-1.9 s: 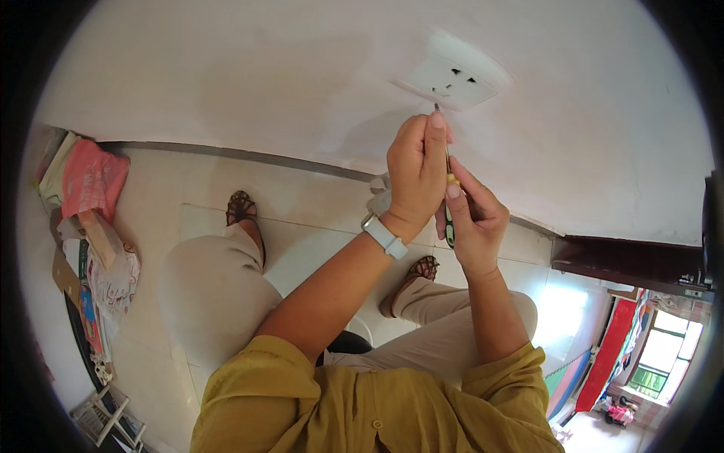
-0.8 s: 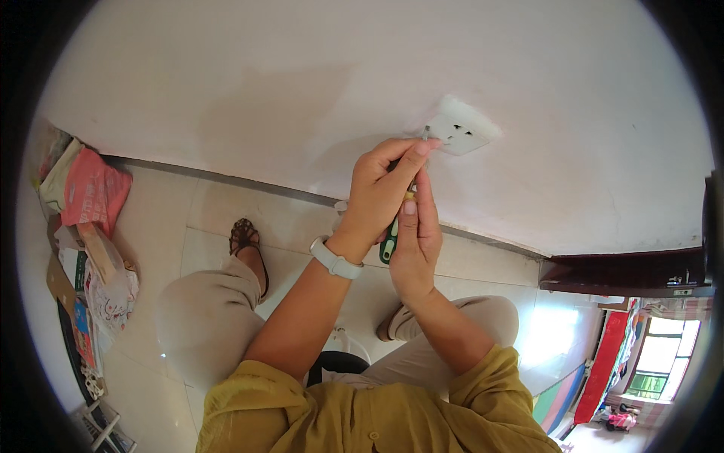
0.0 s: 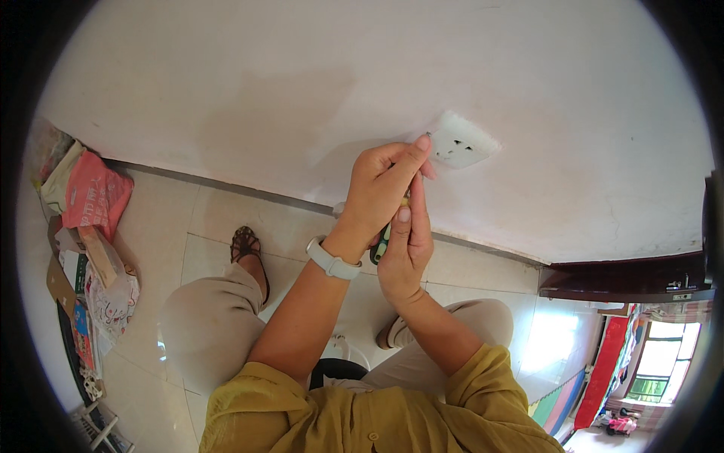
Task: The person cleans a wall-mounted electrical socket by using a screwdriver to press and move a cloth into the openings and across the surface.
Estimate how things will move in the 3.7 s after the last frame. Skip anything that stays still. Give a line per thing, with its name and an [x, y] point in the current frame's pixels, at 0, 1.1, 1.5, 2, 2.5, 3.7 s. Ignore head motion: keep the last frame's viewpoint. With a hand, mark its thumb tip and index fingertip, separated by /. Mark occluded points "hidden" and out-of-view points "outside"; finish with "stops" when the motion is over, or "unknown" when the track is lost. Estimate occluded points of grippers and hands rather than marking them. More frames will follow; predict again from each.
screwdriver with green and yellow handle: [404, 202] [411, 207] [408, 207] [406, 211] [449, 202] [461, 209]
grey cloth glove: [340, 210] [346, 216] [346, 213] [341, 216] [352, 222] [368, 231]
left hand: [427, 140]/[427, 178] [433, 150]/[424, 186] [423, 150]/[417, 185] [423, 152]/[417, 184] [411, 145]/[427, 176] [441, 145]/[453, 172]
right hand: [402, 211]/[411, 175] [411, 212]/[421, 177] [407, 214]/[414, 179] [405, 216]/[417, 182] [443, 215]/[450, 177] [458, 209]/[451, 175]

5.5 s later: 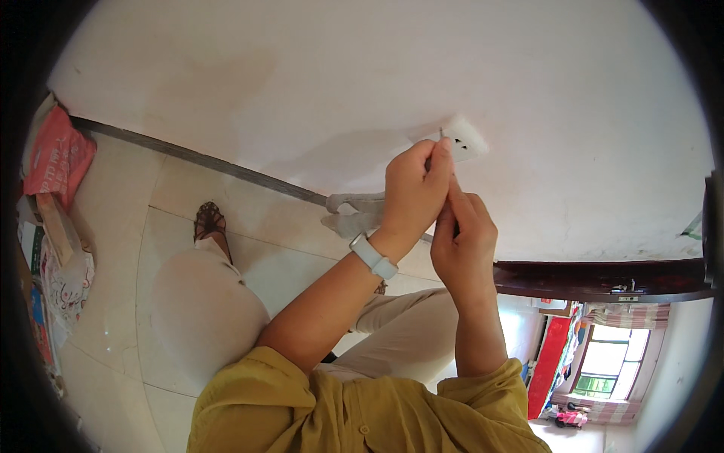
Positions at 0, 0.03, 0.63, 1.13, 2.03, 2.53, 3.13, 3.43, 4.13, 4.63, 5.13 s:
screwdriver with green and yellow handle: [450, 198] [453, 194] [435, 196] [432, 189] [443, 190] [432, 192] [414, 189] [400, 191] [381, 180] stops
grey cloth glove: [360, 213] [359, 209] [343, 216] [343, 212] [346, 210] [340, 217] [335, 201] [330, 193] [325, 173] [330, 169] [330, 164]
left hand: [444, 139]/[442, 169] [447, 139]/[444, 168] [435, 140]/[437, 169] [431, 136]/[435, 166] [437, 139]/[438, 167] [434, 136]/[433, 163] [432, 146]/[419, 163] [428, 150]/[421, 153] [413, 141]/[402, 157] [420, 141]/[408, 149] [418, 143]/[407, 145]
right hand: [444, 204]/[443, 166] [445, 203]/[445, 165] [426, 206]/[431, 164] [426, 199]/[431, 162] [436, 201]/[439, 164] [427, 199]/[429, 165] [414, 192]/[426, 161] [402, 182]/[412, 158] [392, 170]/[386, 151] stops

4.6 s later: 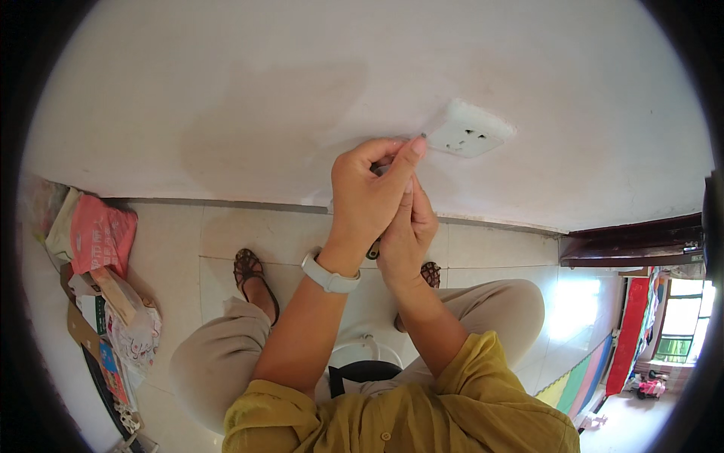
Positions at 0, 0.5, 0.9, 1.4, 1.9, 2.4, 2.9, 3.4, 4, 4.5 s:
screwdriver with green and yellow handle: [395, 204] [396, 199] [401, 193] [397, 198] [401, 195] [402, 197] [405, 196] [404, 198] [407, 198] [408, 192]

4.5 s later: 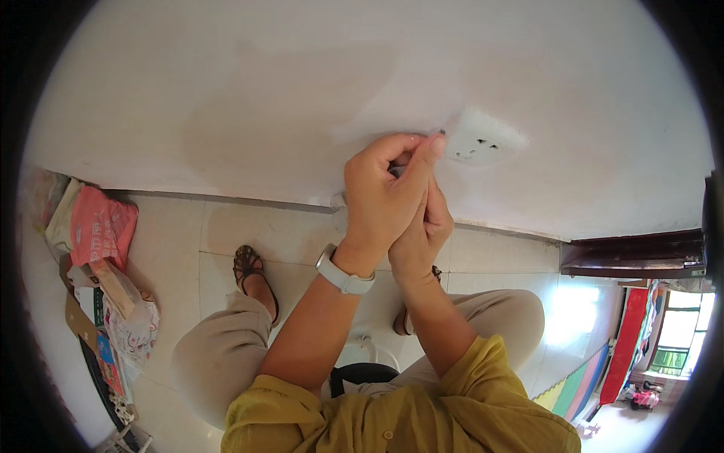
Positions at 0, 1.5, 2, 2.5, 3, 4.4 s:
screwdriver with green and yellow handle: [414, 198] [429, 222] [450, 225] [450, 232] [472, 220] [501, 219]
grey cloth glove: [338, 204] [336, 223] [353, 225] [366, 232] [362, 243] [393, 243]
left hand: [437, 141]/[430, 153] [451, 139]/[440, 147] [475, 144]/[461, 149] [453, 152]/[462, 167] [463, 145]/[478, 153] [449, 125]/[471, 149]
right hand: [419, 182]/[414, 154] [451, 180]/[412, 182] [476, 182]/[436, 180] [455, 214]/[447, 171] [469, 212]/[478, 158] [493, 201]/[487, 132]

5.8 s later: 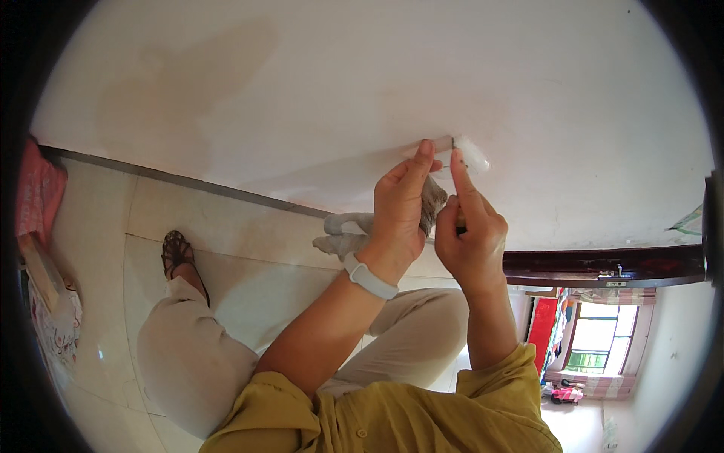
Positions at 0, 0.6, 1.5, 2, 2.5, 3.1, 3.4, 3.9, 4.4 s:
screwdriver with green and yellow handle: [460, 217] [435, 223] [466, 220] [459, 221] [466, 215] [453, 220] [442, 218] [422, 217] [428, 220]
grey cloth glove: [355, 234] [348, 231] [348, 231] [348, 225] [350, 223] [340, 224] [331, 238] stops
left hand: [421, 142]/[433, 163] [415, 148]/[435, 165] [423, 150]/[437, 164] [423, 151]/[432, 168] [425, 148]/[432, 169] [401, 147]/[411, 169] [405, 156]/[407, 164] [402, 154]/[403, 157] [401, 150]/[403, 157]
right hand: [454, 204]/[450, 154] [432, 210]/[442, 157] [465, 202]/[452, 156] [459, 203]/[441, 162] [465, 194]/[452, 157] [447, 204]/[443, 157] [438, 204]/[435, 154] [422, 213]/[417, 165] [435, 206]/[420, 164]

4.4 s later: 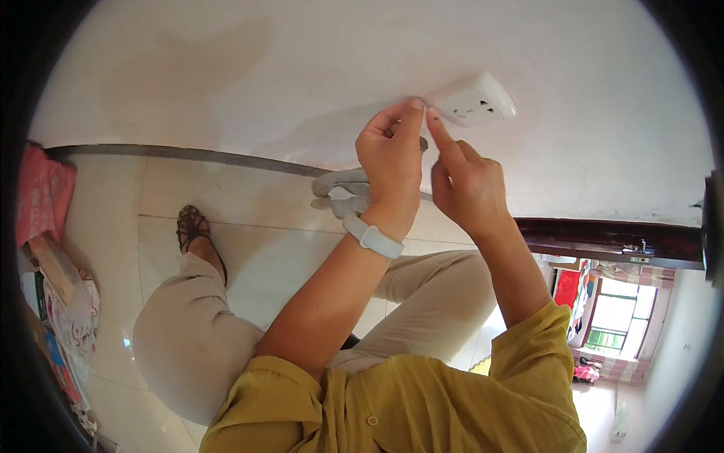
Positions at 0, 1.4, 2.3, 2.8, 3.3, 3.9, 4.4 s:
screwdriver with green and yellow handle: [448, 173] [460, 169] [451, 179] [447, 180] [440, 178] [429, 178] [457, 155]
grey cloth glove: [346, 191] [351, 192] [348, 189] [346, 188] [337, 185] [354, 190] [421, 171]
left hand: [414, 99]/[417, 108] [414, 101]/[419, 111] [417, 100]/[418, 115] [399, 101]/[403, 108] [397, 107]/[404, 117] [436, 133]/[432, 128] [439, 131]/[433, 130]
right hand: [455, 159]/[436, 114] [459, 151]/[435, 112] [445, 166]/[432, 120] [443, 171]/[432, 132] [439, 166]/[427, 125] [429, 160]/[439, 129] [446, 144]/[441, 124]

